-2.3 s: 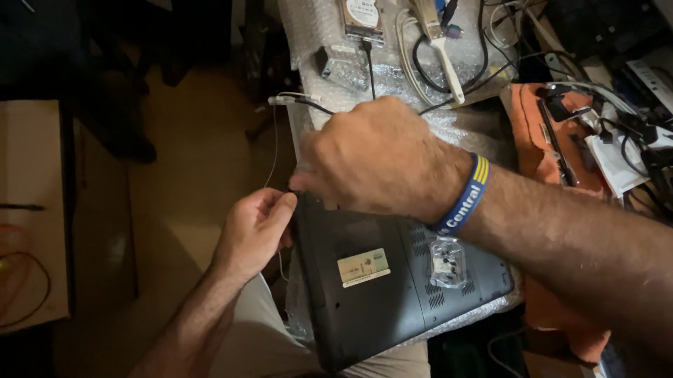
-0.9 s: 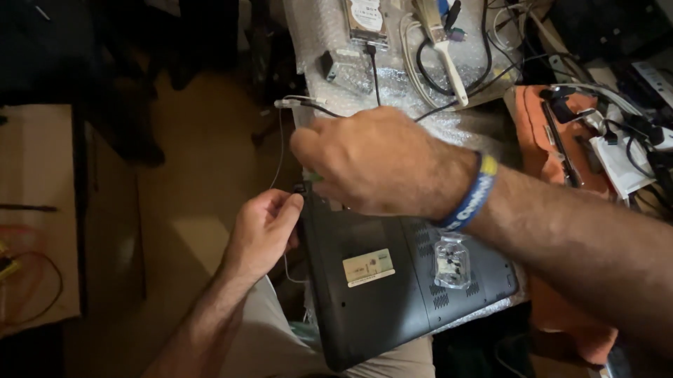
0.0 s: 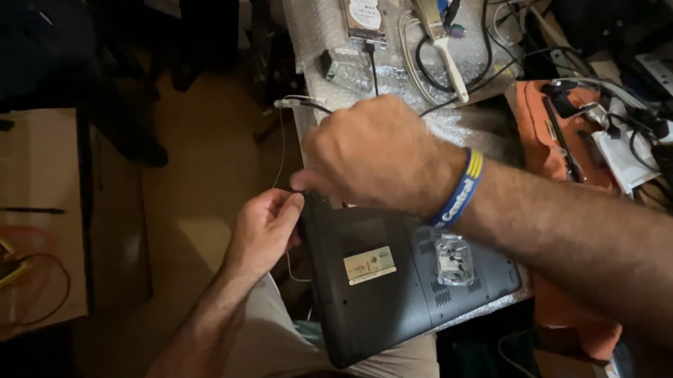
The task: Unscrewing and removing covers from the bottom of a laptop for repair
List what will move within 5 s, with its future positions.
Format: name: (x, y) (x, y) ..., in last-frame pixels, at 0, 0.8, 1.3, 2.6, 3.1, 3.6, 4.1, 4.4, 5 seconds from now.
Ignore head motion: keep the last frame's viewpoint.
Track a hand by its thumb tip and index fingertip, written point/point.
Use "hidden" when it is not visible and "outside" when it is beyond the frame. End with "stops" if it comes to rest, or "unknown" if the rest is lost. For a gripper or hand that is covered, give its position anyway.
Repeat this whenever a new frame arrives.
right hand: (297, 191)/(336, 163) (302, 193)/(348, 173) (294, 184)/(336, 168) (300, 203)/(333, 165) (300, 195)/(345, 166) (296, 187)/(332, 164) (312, 180)/(335, 164) (305, 203)/(326, 163) (301, 190)/(335, 168)

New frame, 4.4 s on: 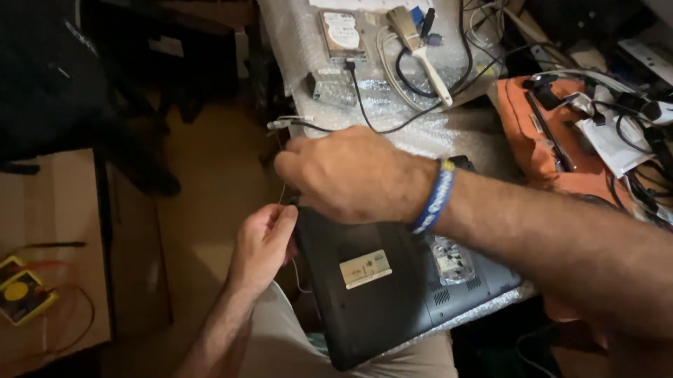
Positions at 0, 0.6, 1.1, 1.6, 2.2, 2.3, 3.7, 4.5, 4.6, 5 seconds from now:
green and black screwdriver: hidden hidden hidden hidden (341, 168) (343, 165) (336, 168) (335, 170) (332, 172) (330, 185)
left hand: (292, 210)/(295, 229) (293, 211)/(296, 229) (288, 212)/(295, 230) (266, 211)/(285, 217) (276, 208)/(282, 199) (279, 209)/(284, 201) (308, 206)/(304, 194) (303, 208)/(301, 197) (303, 209)/(301, 197) (305, 214)/(299, 196)
right hand: (294, 212)/(309, 174) (289, 201)/(319, 177) (290, 202)/(320, 172) (297, 196)/(326, 166) (321, 171)/(345, 159) (325, 169)/(349, 159) (317, 170)/(344, 159) (323, 186)/(332, 163) (324, 190)/(328, 165) (322, 199)/(326, 174)

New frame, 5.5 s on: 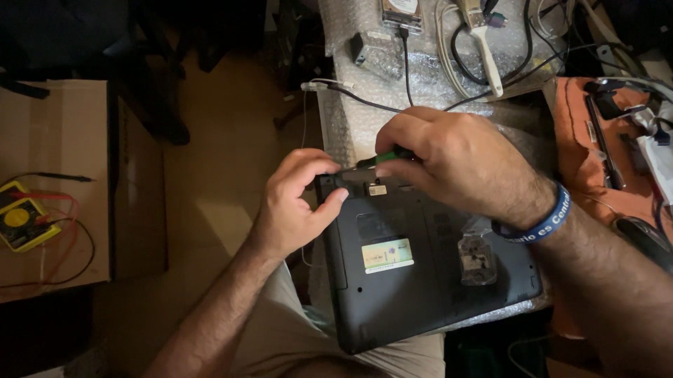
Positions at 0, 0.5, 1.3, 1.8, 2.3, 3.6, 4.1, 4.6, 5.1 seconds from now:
green and black screwdriver: (389, 156) (388, 158) (354, 156) (358, 151) (358, 149) hidden (355, 152) hidden hidden
left hand: (340, 188)/(336, 171) (341, 189)/(338, 172) (341, 198)/(331, 165) (340, 197)/(330, 166) (340, 197)/(331, 167) (341, 198)/(331, 168) (340, 194)/(331, 158) (337, 192)/(339, 171) (338, 195)/(328, 155)
right hand: (379, 173)/(390, 149) (376, 171)/(381, 152) (331, 154)/(369, 130) (341, 157)/(360, 132) (338, 152)/(361, 135) (335, 157)/(371, 134) (336, 150)/(370, 120) (327, 167)/(371, 134) (330, 161)/(372, 130)

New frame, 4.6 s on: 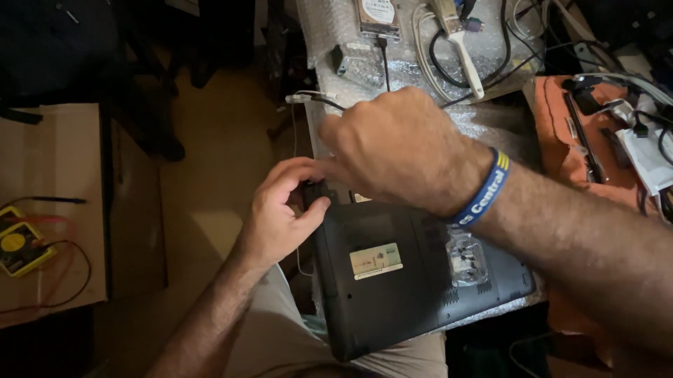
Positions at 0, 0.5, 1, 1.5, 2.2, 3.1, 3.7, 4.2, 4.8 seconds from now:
green and black screwdriver: hidden hidden hidden hidden hidden hidden hidden (343, 159) (330, 164)
left hand: (323, 201)/(323, 180) (324, 203)/(312, 165) (324, 203)/(314, 168) (324, 203)/(314, 168) (323, 202)/(315, 168) (324, 203)/(318, 169) (325, 201)/(318, 169) (325, 202)/(319, 170) (325, 202)/(323, 178)
right hand: (308, 177)/(349, 142) (312, 171)/(351, 138) (319, 173)/(355, 142) (318, 175)/(354, 144) (307, 171)/(351, 143) (324, 174)/(351, 141) (318, 173)/(343, 147) (322, 173)/(346, 134) (317, 178)/(343, 144)

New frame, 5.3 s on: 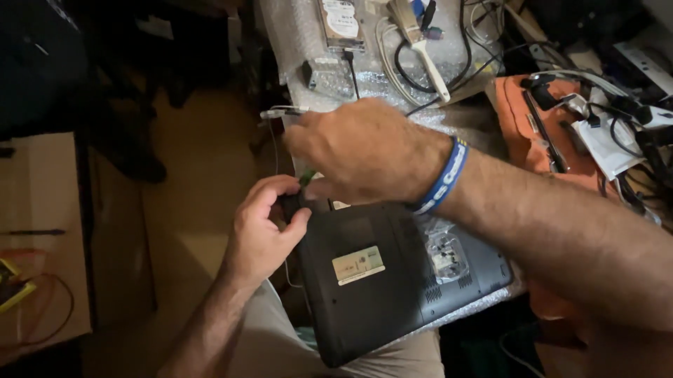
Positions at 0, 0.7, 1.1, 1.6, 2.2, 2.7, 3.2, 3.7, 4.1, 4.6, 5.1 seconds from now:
green and black screwdriver: (307, 176) (385, 171) (450, 166) (554, 323) (536, 314) (535, 305) (528, 285) (525, 289) (538, 292) (538, 289) (510, 287)
left hand: (300, 208)/(297, 185) (302, 206)/(301, 182) (301, 208)/(303, 189) (301, 218)/(296, 192) (230, 230)/(235, 229) (222, 242)/(230, 237) (261, 236)/(274, 225) (257, 263)/(263, 263) (285, 268)/(270, 243) (324, 292)/(317, 255) (340, 293)/(336, 256)
right hand: (294, 175)/(313, 152) (281, 183)/(314, 149) (436, 189)/(454, 161) (572, 331)/(568, 326) (550, 318)/(544, 315) (547, 309)/(547, 305) (548, 291)/(542, 288) (548, 298)/(546, 291) (565, 299)/(556, 291) (562, 294)/(553, 291) (530, 295)/(526, 290)

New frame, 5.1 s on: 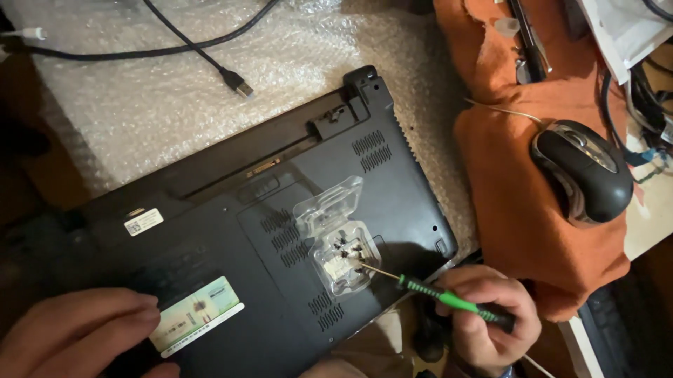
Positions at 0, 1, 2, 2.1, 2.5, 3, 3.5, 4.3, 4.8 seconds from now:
green and black screwdriver: (442, 296) (491, 311) (483, 312) (479, 311) (451, 306) (424, 295) (489, 316) (485, 323) (479, 327)
left hand: (182, 359)/(160, 311) (248, 348)/(258, 325) (339, 350)/(326, 307) (332, 359)/(318, 310) (262, 369)/(264, 333) (194, 365)/(213, 352) (195, 342)/(205, 314) (363, 361)/(354, 304) (333, 253)/(295, 213)
right hand: (468, 313)/(465, 296) (528, 333)/(515, 314) (520, 333)/(505, 311) (510, 319)/(501, 310) (480, 319)/(476, 307) (447, 313)/(450, 298) (519, 327)/(517, 322) (506, 328)/(513, 326) (502, 333)/(505, 326)

